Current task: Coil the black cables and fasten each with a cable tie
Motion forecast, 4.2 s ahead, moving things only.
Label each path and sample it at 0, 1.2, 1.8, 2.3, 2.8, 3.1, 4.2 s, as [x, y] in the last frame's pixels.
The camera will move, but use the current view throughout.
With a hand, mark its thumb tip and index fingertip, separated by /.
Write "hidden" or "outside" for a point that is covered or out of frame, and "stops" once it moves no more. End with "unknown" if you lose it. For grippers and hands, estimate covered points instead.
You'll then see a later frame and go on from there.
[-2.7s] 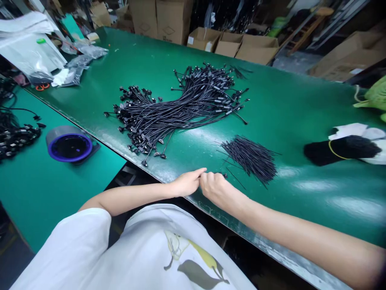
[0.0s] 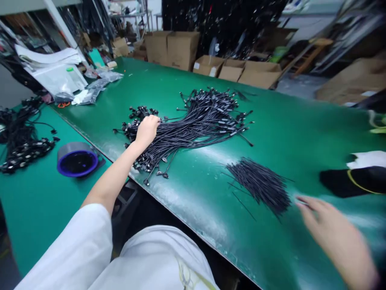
black cable: [181, 122] [191, 147] [187, 152] [207, 189] [200, 195] [206, 210] [204, 215]
left hand: [161, 126]/[164, 126] [152, 164]/[152, 165] [147, 149]/[158, 146] [200, 192]/[201, 201] [203, 202]/[202, 202] [204, 221]/[197, 230] [202, 216]/[197, 221]

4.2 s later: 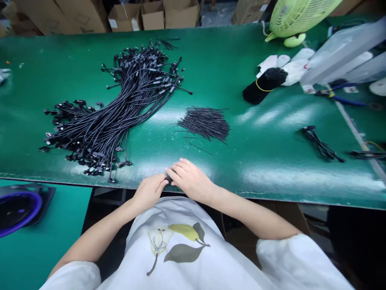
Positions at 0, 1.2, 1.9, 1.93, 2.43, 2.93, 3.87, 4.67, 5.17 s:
black cable: [169, 180] [173, 161] [177, 165] [177, 165] [180, 168] [180, 153] [166, 160] [238, 149] [305, 139]
thin black cable tie: hidden [200, 141] hidden hidden hidden [168, 162] [168, 164] hidden hidden
left hand: [168, 181]/[167, 187] [172, 164]/[175, 161] [164, 176]/[166, 181] [165, 177]/[164, 183] [169, 177]/[172, 181] [158, 168]/[175, 178] [166, 167]/[170, 162] [100, 129]/[96, 120] [86, 111]/[88, 111]
right hand: [173, 179]/[170, 175] [203, 141]/[201, 144] [166, 180]/[164, 178] [166, 181]/[163, 178] [172, 175]/[176, 178] [168, 164]/[173, 170] [174, 167]/[177, 175] unknown

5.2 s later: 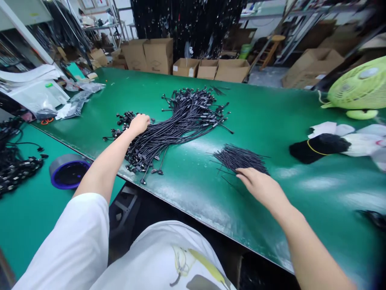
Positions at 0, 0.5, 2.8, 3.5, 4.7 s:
black cable: [172, 122] [181, 131] [215, 184] [197, 177] [198, 177]
left hand: [148, 121]/[149, 122] [154, 149]/[156, 151] [185, 168]/[184, 173] [194, 181]/[200, 185] [193, 180]/[195, 187]
right hand: [240, 175]/[237, 173] [208, 120]/[203, 123] [253, 180]/[257, 178] [210, 180]/[208, 187] [202, 174]/[202, 169]

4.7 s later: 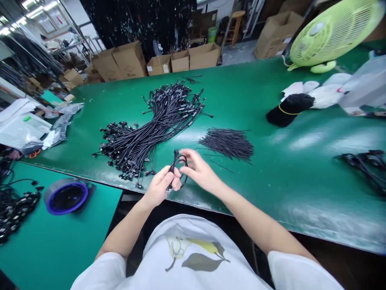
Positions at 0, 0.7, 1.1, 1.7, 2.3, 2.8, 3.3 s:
black cable: [179, 168] [183, 187] [188, 192] [183, 202] [195, 204] [188, 178] [198, 177]
left hand: [173, 172]/[179, 177] [194, 201]/[193, 199] [192, 194]/[193, 204] [189, 191]/[187, 202] [197, 207]/[194, 213] [189, 181]/[188, 190] [196, 181]/[195, 188]
right hand: [181, 164]/[182, 159] [181, 172]/[177, 173] [185, 165]/[181, 174] [192, 192]/[187, 186] [201, 206]/[203, 208] [223, 150]/[221, 153] [250, 138]/[246, 139]

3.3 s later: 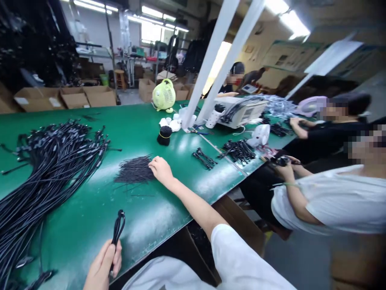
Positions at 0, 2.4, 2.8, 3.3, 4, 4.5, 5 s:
black cable: [117, 234] [109, 215] [107, 217] [113, 221] [121, 227] [185, 169] hidden
thin black cable tie: [149, 165] hidden hidden hidden [121, 231] hidden hidden
right hand: [150, 165]/[149, 167] [108, 237]/[117, 231] [118, 231]/[124, 227] unknown

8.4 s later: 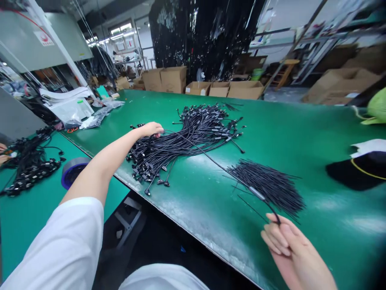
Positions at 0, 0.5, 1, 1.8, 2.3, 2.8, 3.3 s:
black cable: [208, 157] [225, 141] [222, 192] [194, 205] [190, 174] [209, 212] [205, 212]
left hand: [163, 124]/[163, 126] [171, 98]/[170, 100] [185, 158]/[189, 157] [191, 193]/[200, 190] [161, 163]/[168, 166] [208, 225]/[211, 233] [201, 217]/[203, 229]
right hand: [275, 219]/[263, 217] [296, 246]/[278, 241] unknown

